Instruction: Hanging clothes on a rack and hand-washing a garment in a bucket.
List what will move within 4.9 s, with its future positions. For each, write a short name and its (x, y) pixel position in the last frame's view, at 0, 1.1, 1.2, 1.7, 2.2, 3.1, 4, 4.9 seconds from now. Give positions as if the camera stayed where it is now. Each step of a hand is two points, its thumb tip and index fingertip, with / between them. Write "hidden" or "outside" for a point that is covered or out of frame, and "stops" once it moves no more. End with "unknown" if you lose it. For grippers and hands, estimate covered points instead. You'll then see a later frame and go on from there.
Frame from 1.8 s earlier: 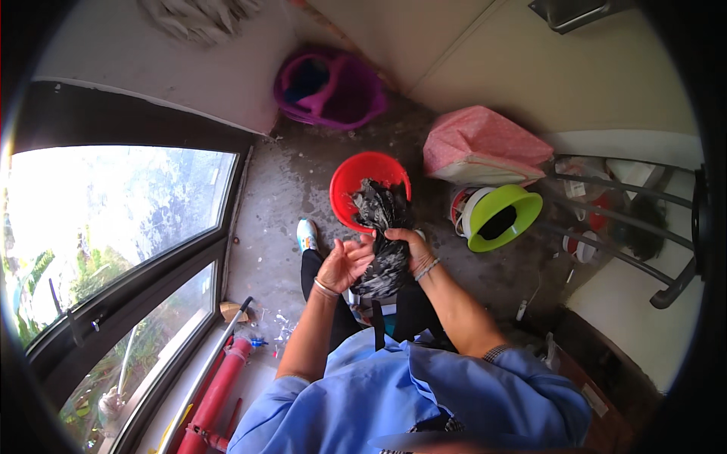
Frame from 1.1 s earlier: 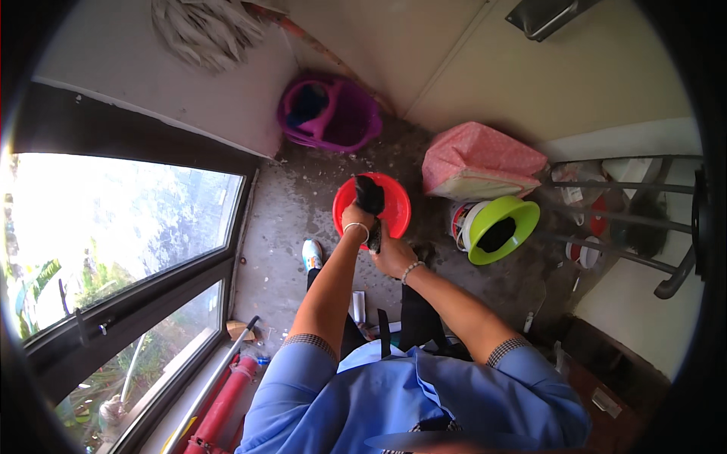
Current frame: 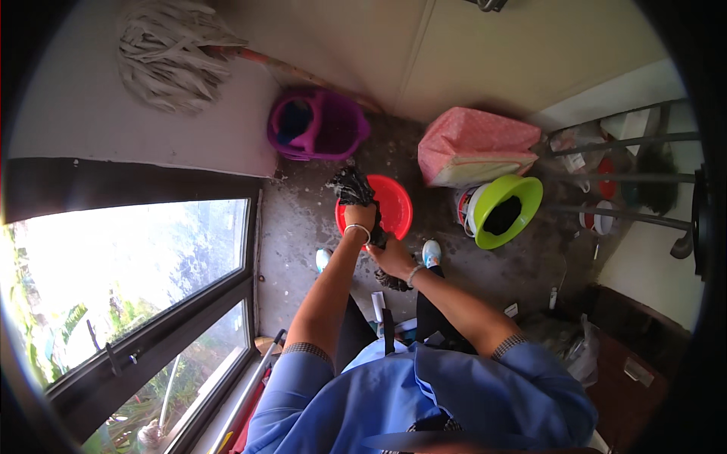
black floral dress: (370, 221) (358, 220) (377, 233) (316, 257) (288, 239) (257, 252) (328, 295) (608, 240)
green plastic basin: (507, 211) (507, 211) (507, 211) (504, 207) (444, 196) (287, 113) (278, 105) (278, 105)
small black garment: (502, 216) (502, 216) (502, 216) (502, 211) (463, 175) (303, 96) (291, 83) (291, 83)
white plastic bucket: (466, 208) (466, 208) (466, 208) (466, 208) (466, 208) (466, 208) (485, 219) (539, 207)
left hand: (366, 206)/(359, 206) (356, 190)/(352, 188) (357, 196)/(353, 196) (283, 235)/(277, 223) (258, 247)/(251, 241) (231, 265)/(221, 258) (288, 283)/(283, 277) (603, 229)/(606, 194)
right hand: (364, 248)/(370, 242) (349, 230)/(357, 232) (346, 235)/(357, 232) (480, 240)/(465, 233) (466, 250)/(472, 241) (325, 144)/(319, 154) (462, 240)/(462, 241) (613, 231)/(610, 188)

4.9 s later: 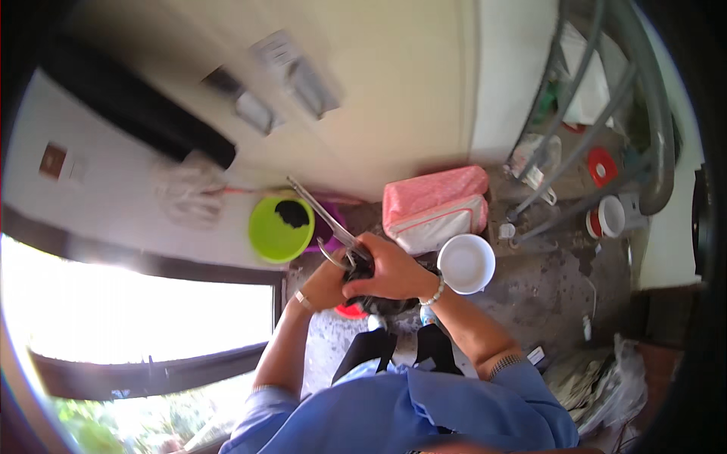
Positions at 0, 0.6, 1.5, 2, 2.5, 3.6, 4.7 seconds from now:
black floral dress: (375, 289) (193, 257) (130, 282) (156, 263) (171, 277) (157, 267) (189, 252)
clear plastic hanger: (338, 230) outside (100, 171) (127, 38) (91, 90) (124, 134) (159, 246)
left hand: (364, 283)/(368, 259) (157, 294)/(157, 289) (77, 271)/(87, 260) (94, 287)/(102, 287) (120, 254)/(114, 253) (119, 203)/(127, 202) (142, 191)/(144, 193)
right hand: (351, 284)/(359, 256) (255, 38)/(267, 39) (119, 201)/(117, 188) (126, 66)/(136, 54) (107, 112)/(104, 113) (135, 177)/(140, 161) (165, 270)/(191, 287)

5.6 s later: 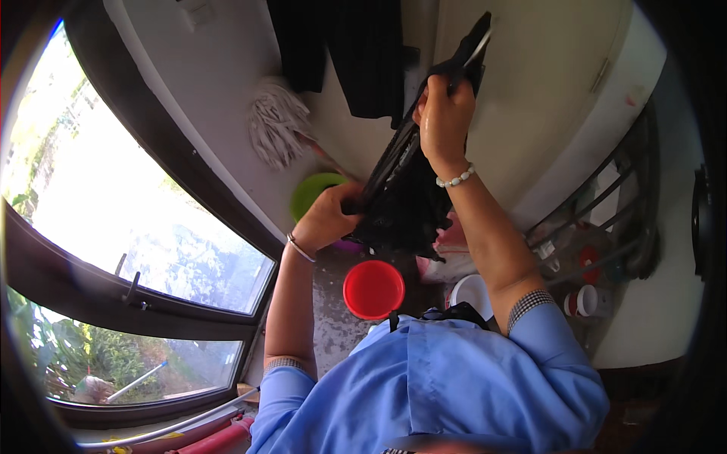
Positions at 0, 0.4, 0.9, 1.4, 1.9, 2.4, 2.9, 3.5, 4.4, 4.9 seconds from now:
black floral dress: (407, 199) (363, 231) (362, 239) (375, 208) (354, 138) (463, 88) (452, 82) (385, 123) (434, 133) (481, 115)
clear plastic hanger: (454, 74) (423, 125) (400, 134) (355, 114) outside outside outside outside outside hidden
left hand: (360, 216)/(364, 190) (367, 156)/(374, 160) (355, 190)/(362, 172) (301, 162)/(315, 150) (207, 9)/(212, 1) (189, 41)/(210, 32) (382, 97)/(380, 46) (167, 74)/(187, 54) outside outside
right hand: (431, 74)/(431, 87) (418, 109)/(422, 125) (393, 134)/(387, 143) (439, 151)/(437, 140) outside unknown

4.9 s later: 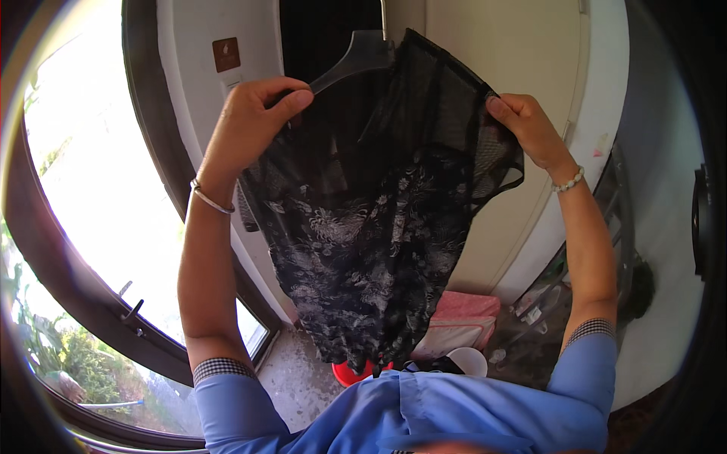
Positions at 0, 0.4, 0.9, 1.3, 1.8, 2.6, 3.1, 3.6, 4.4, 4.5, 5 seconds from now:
black floral dress: (375, 221) (373, 225) (378, 222) (378, 222) (395, 226) (392, 229) (436, 213) (438, 195) (350, 203) (369, 197) (390, 215)
clear plastic hanger: (369, 50) (360, 29) (371, 17) (331, 31) (320, 28) (386, 6) hidden hidden outside (465, 4) outside
left hand: (309, 100)/(306, 98) (300, 82)/(293, 87) (309, 57)/(305, 64) (292, 63)/(294, 58) (273, 88)/(269, 83) (283, 72)/(276, 63) (306, 197)/(285, 180) (339, 19)/(361, 11) (426, 20)/(417, 24) (449, 19)/(427, 21) (396, 18)/(396, 11)
right hand: (487, 101)/(492, 128) (521, 105)/(507, 117) (497, 81)/(514, 87) (491, 69)/(508, 70) (495, 62)/(517, 67) (501, 86)/(516, 82) (535, 25)/(559, 35) (471, 21)/(492, 26) (502, 51)/(506, 39) (493, 59)/(494, 42) (504, 64)/(502, 65)

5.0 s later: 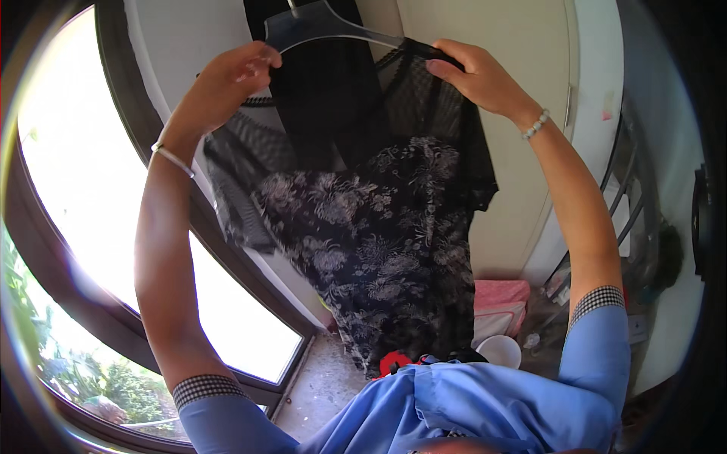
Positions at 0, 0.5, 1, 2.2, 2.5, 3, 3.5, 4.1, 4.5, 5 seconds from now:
black floral dress: (381, 227) (449, 187) (473, 163) (441, 147) (462, 151) (464, 176) (492, 299) stops
clear plastic hanger: (304, 23) (355, 2) outside (332, 7) (326, 14) hidden hidden hidden hidden hidden
left hand: (270, 79)/(275, 62) (275, 200)/(251, 176) (400, 306)/(400, 297) (388, 328)/(384, 314) (384, 323)/(383, 313) (394, 323)/(384, 299) (374, 328)/(372, 323) (345, 349)/(346, 349) (354, 323)/(358, 318) (346, 302)/(347, 301)
right hand: (432, 64)/(437, 62) (475, 42)/(502, 53) (487, 39)/(512, 54) (449, 4)/outside (477, 6)/outside (359, 227)/(349, 231) unknown

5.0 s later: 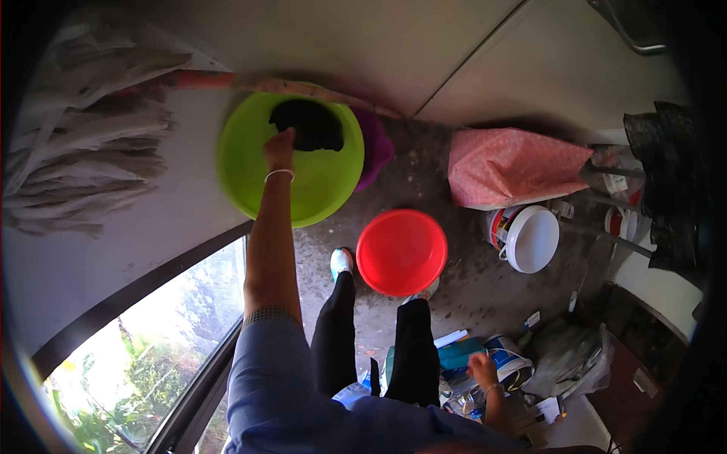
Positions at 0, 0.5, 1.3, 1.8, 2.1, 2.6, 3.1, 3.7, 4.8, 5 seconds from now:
small black garment: (307, 125) (418, 296) (394, 262) (429, 259) (426, 253) (409, 246) (429, 269) (399, 246) (417, 270) (429, 289)
left hand: (295, 135)/(294, 132) (401, 298)/(410, 292) (398, 316)/(401, 309) (400, 286)/(403, 287) (402, 286)/(404, 286) (397, 292)/(400, 291) (395, 295)/(400, 295) (385, 286)/(398, 289) (406, 291)/(395, 273) (393, 270)/(409, 278)
right hand: (470, 359)/(469, 361) (442, 271)/(416, 271) (399, 262)/(400, 258) (454, 279)/(454, 274) (439, 283)/(446, 269) (403, 247)/(405, 243) (457, 328)/(466, 317) (400, 270)/(406, 261) (419, 280)/(403, 282) (421, 308)/(414, 298)

